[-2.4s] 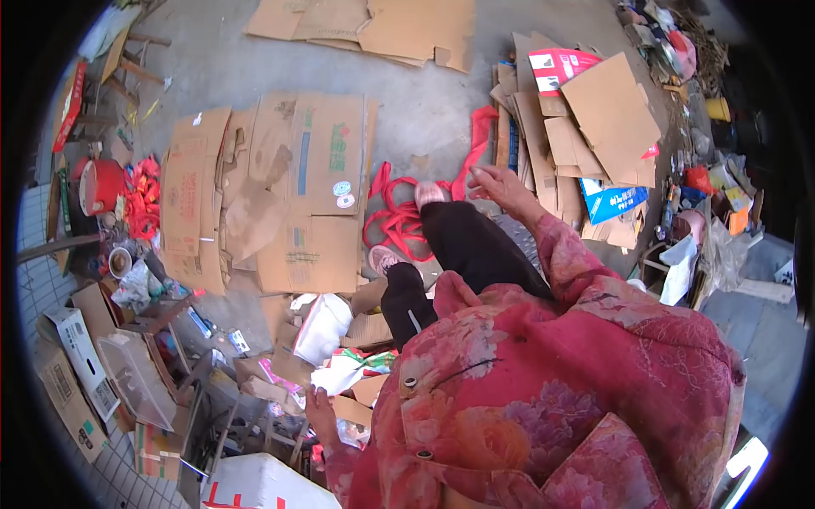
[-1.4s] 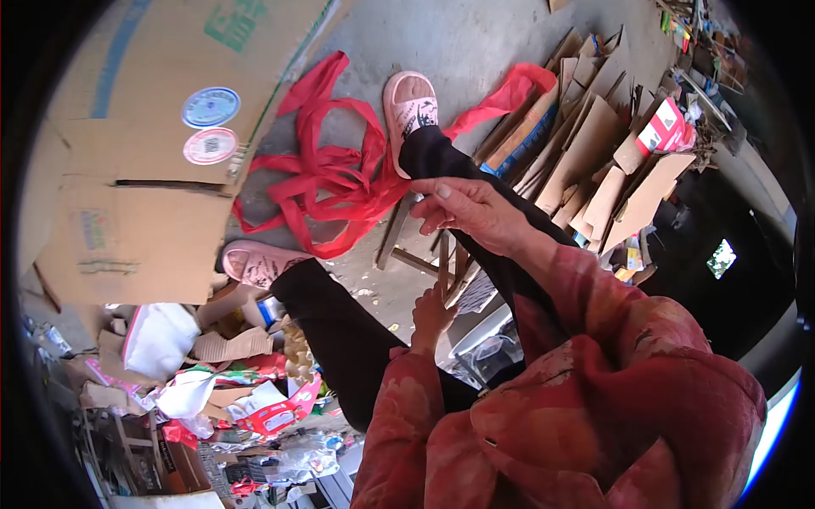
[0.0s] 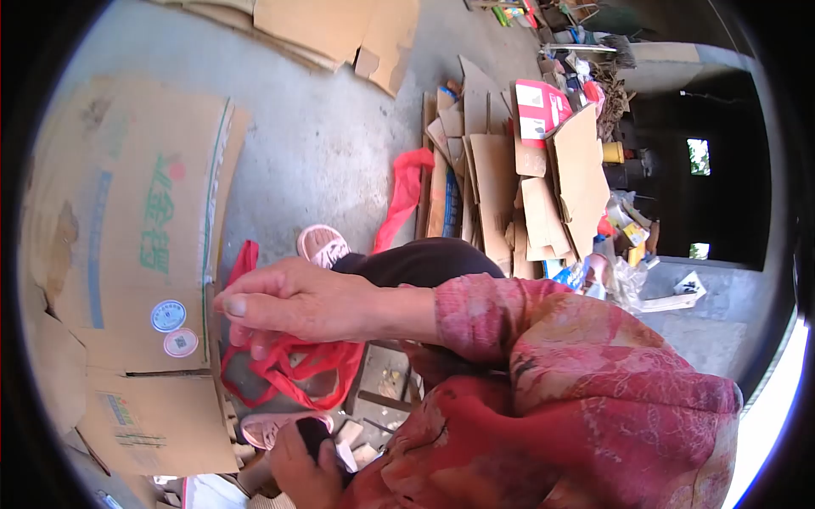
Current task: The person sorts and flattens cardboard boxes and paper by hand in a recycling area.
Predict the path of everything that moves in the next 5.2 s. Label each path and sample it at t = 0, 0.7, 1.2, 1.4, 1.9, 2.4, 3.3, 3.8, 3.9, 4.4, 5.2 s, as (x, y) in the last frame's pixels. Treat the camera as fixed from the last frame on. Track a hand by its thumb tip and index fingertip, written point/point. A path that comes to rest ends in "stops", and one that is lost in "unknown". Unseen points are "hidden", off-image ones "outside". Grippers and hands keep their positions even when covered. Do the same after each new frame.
plain brown flattened cardboard box: (581, 178) (581, 178) (582, 176) (587, 174) (500, 124) (424, 163) stops
red printed carton with brown inside: (540, 109) (540, 109) (540, 109) (540, 109) (540, 109) (540, 109) (586, 99) (586, 58) (605, 66) (511, 56) (525, 47)
left hand: (328, 448)/(291, 425) (333, 434)/(306, 418) (345, 425)/(320, 413) (347, 432)/(312, 418) (367, 436)/(338, 421) (377, 458)/(347, 447) (469, 451)/(436, 446) (671, 321)/(703, 301) (681, 311)/(720, 301) (668, 346)/(745, 411) (542, 336)/(521, 310)
right hand: (231, 301)/(238, 331) (605, 218)/(596, 205) (581, 247)/(576, 251) (596, 235)/(594, 236) (572, 214)/(569, 214) (599, 233)/(610, 249) (645, 166)/(639, 159) (752, 208)/(746, 177) (761, 221)/(758, 190) unknown

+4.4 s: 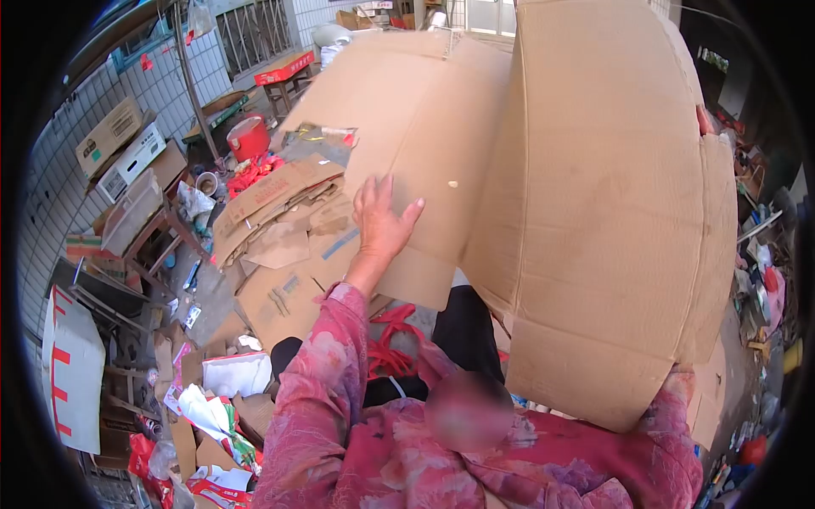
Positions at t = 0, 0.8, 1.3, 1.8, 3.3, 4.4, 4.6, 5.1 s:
red printed carton with brown inside: (535, 204) (567, 202) (547, 215) (423, 200) (377, 286) (373, 209) (372, 190) (281, 203)
left hand: (420, 207)/(388, 176) (440, 272)/(431, 250) (414, 294)/(415, 285) (303, 293)/(310, 284) (340, 327)/(346, 326) (291, 316)/(299, 302) (241, 339)/(251, 313) (175, 288)/(178, 271)

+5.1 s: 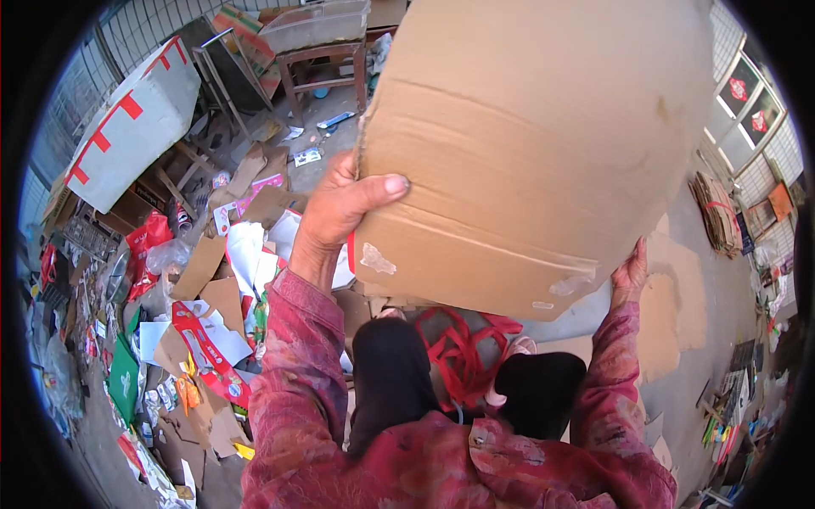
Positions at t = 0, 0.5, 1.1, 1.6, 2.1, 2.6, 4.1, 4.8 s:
red printed carton with brown inside: (522, 159) (455, 205) (441, 208) (442, 216) (440, 210) (442, 200) (418, 210) (418, 210)
cardboard sheet with one white side: (290, 235) (290, 235) (290, 235) (290, 235) (290, 235) (290, 235) (315, 237) (311, 188)
left hand: (404, 189)/(417, 160) (388, 249)/(382, 244) (375, 239)/(374, 236) (377, 247)/(375, 243) (379, 247)/(371, 238) (379, 250)/(370, 236) (326, 272)/(301, 273) (331, 234)/(320, 218)
right hand: (642, 238)/(633, 223) (527, 241)/(534, 240) (520, 231)/(525, 226) (518, 238)/(523, 236) (522, 242)/(527, 242) (471, 214)/(479, 182) unknown

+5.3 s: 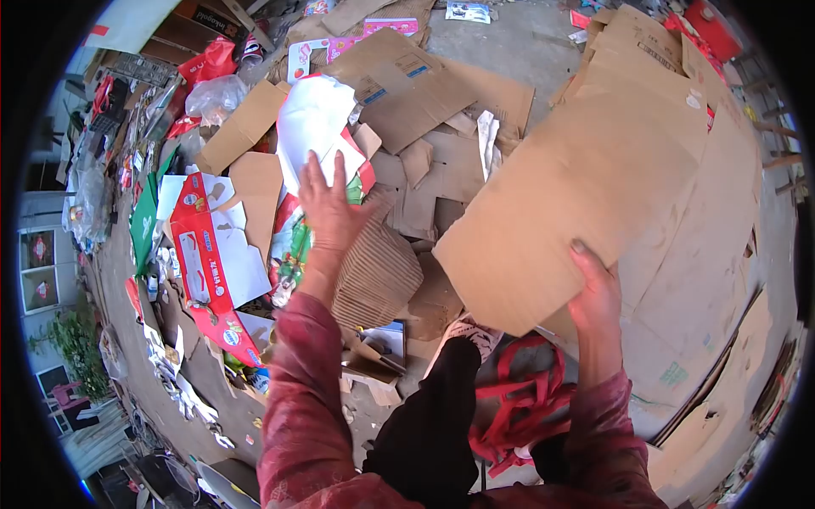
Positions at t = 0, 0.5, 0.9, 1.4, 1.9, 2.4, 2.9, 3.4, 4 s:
cardboard sheet with one white side: (560, 210) (550, 286) (624, 349) outside hidden hidden hidden outside hidden
bunch of crumpled red, white and green paper: (316, 159) (316, 154) (255, 180) (103, 351) hidden hidden hidden hidden hidden
left hand: (369, 201)/(342, 153) (329, 210)/(326, 167) (282, 222)/(288, 213) (101, 351)/(102, 360) unknown
right hand: (575, 245)/(583, 215) (558, 351)/(555, 322) (592, 431)/(600, 396) outside unknown

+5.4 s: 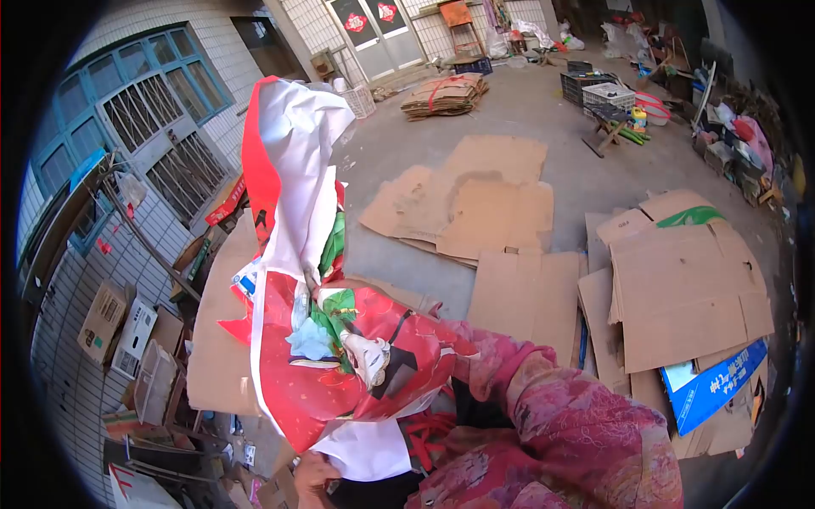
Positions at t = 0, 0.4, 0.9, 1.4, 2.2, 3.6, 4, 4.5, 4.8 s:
cardboard sheet with one white side: (223, 324) (251, 290) (406, 142) (237, 350) hidden hidden hidden hidden (381, 369)
bunch of crumpled red, white and green paper: (318, 280) (335, 253) (344, 234) (305, 406) (299, 414) (359, 388) (353, 384) (374, 372) (408, 292)
left hand: (348, 464)/(327, 426) (348, 454)/(336, 431) (288, 430)/(286, 423) (327, 426)/(339, 415) (322, 430)/(294, 428) (381, 452)/(331, 425) (381, 442)/(328, 413) (331, 442)/(297, 429) (305, 458)/(280, 453)
right hand: (340, 305)/(333, 299) (344, 263)/(341, 258) (373, 227)/(372, 214) (317, 336)/(302, 322) (360, 432)/(347, 422) (374, 400)/(367, 395) (375, 409)/(368, 396) (390, 370)/(386, 358) (424, 297)/(422, 294)

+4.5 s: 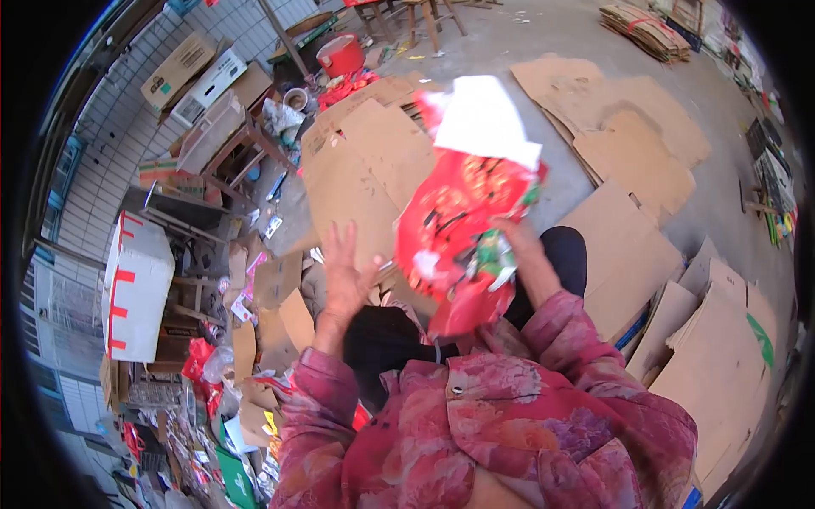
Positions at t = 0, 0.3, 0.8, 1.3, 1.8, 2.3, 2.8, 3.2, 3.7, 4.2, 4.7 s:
red printed carton with brown inside: (363, 172) (363, 172) (363, 172) (373, 125) (334, 107) (299, 174) (285, 202) (283, 202) (334, 183) (342, 168) (337, 190)
cardboard sheet with one white side: hidden (480, 211) (493, 199) (491, 203) (493, 189) (395, 157) hidden hidden hidden hidden hidden
bunch of crumpled red, white and green paper: (471, 210) (562, 157) (561, 165) (546, 167) (545, 159) (446, 133) (342, 204) (343, 215) hidden hidden hidden
left hand: (380, 258)/(351, 223) (335, 259)/(311, 241) (413, 238)/(405, 218) (428, 233)/(423, 201) (391, 208)/(396, 196) (285, 229)/(275, 218) (279, 238)/(266, 227) (295, 235)/(282, 222) (331, 218)/(330, 207) (374, 202)/(381, 192) (396, 220)/(399, 212)
right hand: (491, 218)/(492, 204) (575, 174)/(574, 171) (568, 177)/(567, 177) (553, 176)/(550, 174) (542, 168)/(543, 164) (449, 122)/(451, 116) (353, 197)/(363, 191) (350, 205)/(360, 192) (348, 231)/(341, 213) (408, 136)/(410, 137) (349, 213)/(337, 193)

